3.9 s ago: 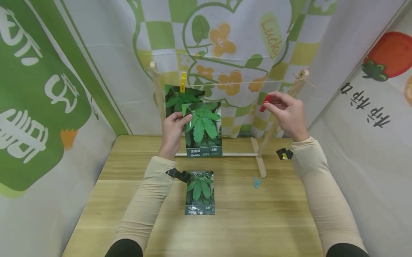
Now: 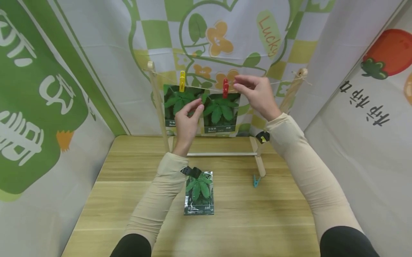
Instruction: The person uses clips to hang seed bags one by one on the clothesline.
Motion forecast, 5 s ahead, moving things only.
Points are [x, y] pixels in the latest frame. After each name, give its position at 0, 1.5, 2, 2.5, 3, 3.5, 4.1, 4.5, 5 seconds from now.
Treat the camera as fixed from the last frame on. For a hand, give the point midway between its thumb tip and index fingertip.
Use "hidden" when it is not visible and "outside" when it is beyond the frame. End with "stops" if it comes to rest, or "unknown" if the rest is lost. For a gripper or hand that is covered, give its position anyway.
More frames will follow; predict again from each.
left hand: [197, 103] [192, 121] [189, 130] [188, 138] [192, 145] [194, 153] [184, 155] [183, 161] [186, 167]
right hand: [227, 84] [243, 117] [245, 130] [247, 139] [247, 146] [248, 153] [249, 160] [250, 165] [250, 172]

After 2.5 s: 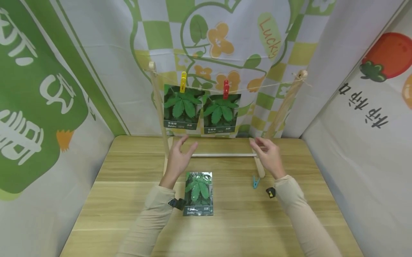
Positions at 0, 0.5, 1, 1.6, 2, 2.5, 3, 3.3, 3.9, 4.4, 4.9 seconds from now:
left hand: [188, 138] [192, 146] [194, 154] [184, 155] [183, 161] [186, 167] [188, 171] [189, 173] [189, 179] [185, 182] [190, 182]
right hand: [247, 140] [247, 147] [247, 154] [249, 160] [249, 166] [250, 173] [247, 181] [247, 182] [249, 183] [249, 182] [245, 182]

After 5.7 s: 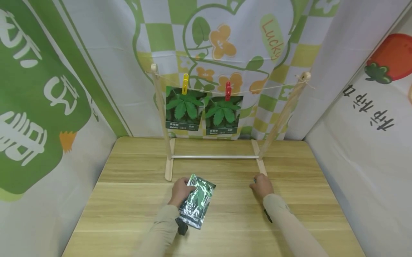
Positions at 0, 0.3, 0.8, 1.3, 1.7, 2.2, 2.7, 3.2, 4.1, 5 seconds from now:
green seed bag: [197, 201] [198, 202] [197, 202] [197, 199] [199, 194] [200, 188] [201, 185] [202, 181] [203, 168] [206, 159]
blue clip: [254, 180] [255, 180] [255, 179] [256, 179] [256, 175] [258, 170] [260, 165] [260, 160] [266, 146] [271, 134]
left hand: [188, 183] [188, 182] [187, 181] [188, 179] [188, 176] [186, 170] [187, 168] [188, 164] [188, 151] [190, 143]
right hand: [247, 184] [246, 184] [246, 180] [247, 178] [246, 173] [248, 169] [250, 164] [252, 158] [258, 145] [262, 133]

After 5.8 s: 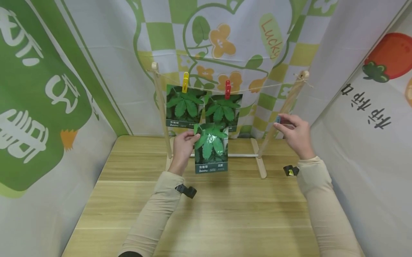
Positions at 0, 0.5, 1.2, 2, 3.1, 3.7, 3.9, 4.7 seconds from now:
green seed bag: [211, 148] [213, 143] [221, 133] [231, 128] [252, 122] [264, 118] [267, 117] [264, 115]
blue clip: [278, 120] [283, 110] [283, 96] [280, 86] [274, 82] [274, 85] [274, 86] [272, 89]
left hand: [193, 134] [194, 128] [201, 119] [211, 114] [233, 109] [245, 106] stops
right hand: [268, 120] [273, 110] [275, 95] [273, 84] [267, 77] [268, 78] [268, 79] [268, 82]

